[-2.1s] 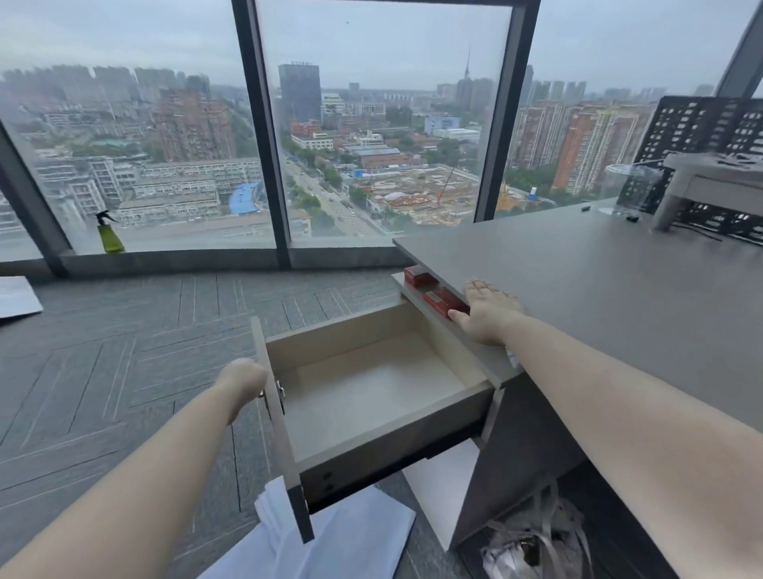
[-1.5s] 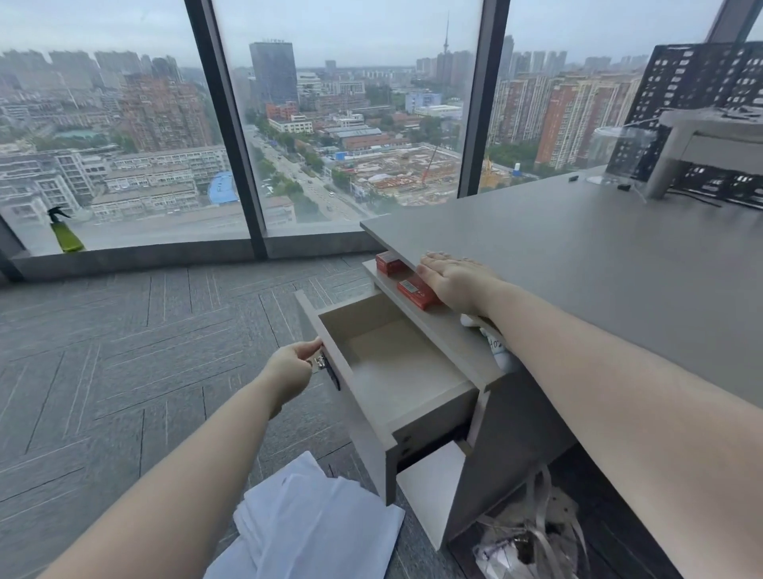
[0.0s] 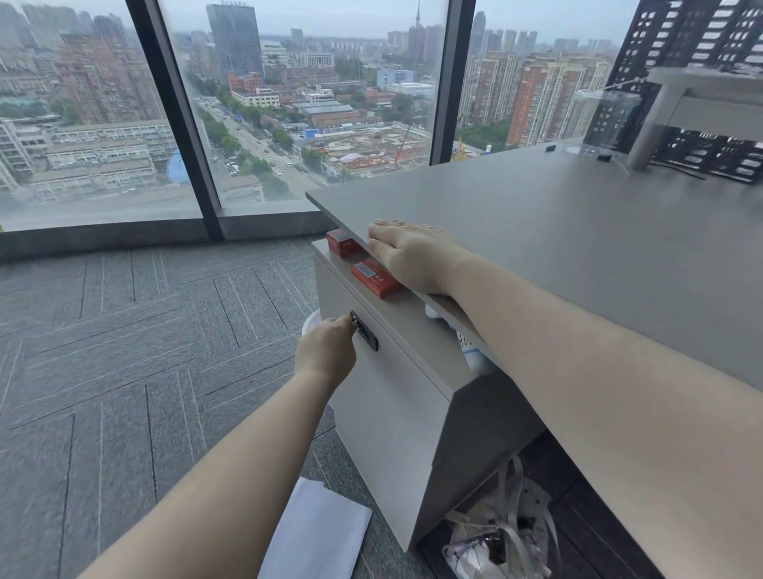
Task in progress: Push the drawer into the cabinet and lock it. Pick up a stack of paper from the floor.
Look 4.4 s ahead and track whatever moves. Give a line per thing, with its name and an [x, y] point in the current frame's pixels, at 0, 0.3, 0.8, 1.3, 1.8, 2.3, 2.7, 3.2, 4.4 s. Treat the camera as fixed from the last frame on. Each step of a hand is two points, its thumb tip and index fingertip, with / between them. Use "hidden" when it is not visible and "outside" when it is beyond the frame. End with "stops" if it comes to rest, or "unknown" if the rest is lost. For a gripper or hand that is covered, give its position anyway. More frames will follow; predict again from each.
stack of white paper: [312, 531] [312, 531] [312, 531] [312, 531] [312, 531] [312, 531] outside [256, 565] [232, 438]
left hand: [343, 324]/[346, 327] [342, 324]/[345, 333] [348, 320]/[342, 333] [266, 372]/[259, 362] [207, 508]/[201, 502] outside outside [209, 576]/outside [201, 484]/[205, 472]
right hand: [370, 239]/[368, 223] [370, 238]/[368, 225] [372, 233]/[368, 220] [303, 264]/[312, 255] [251, 466]/[263, 462] [305, 535]/[327, 513] [319, 553]/[349, 521] [305, 534]/[329, 506] [272, 466]/[286, 446]

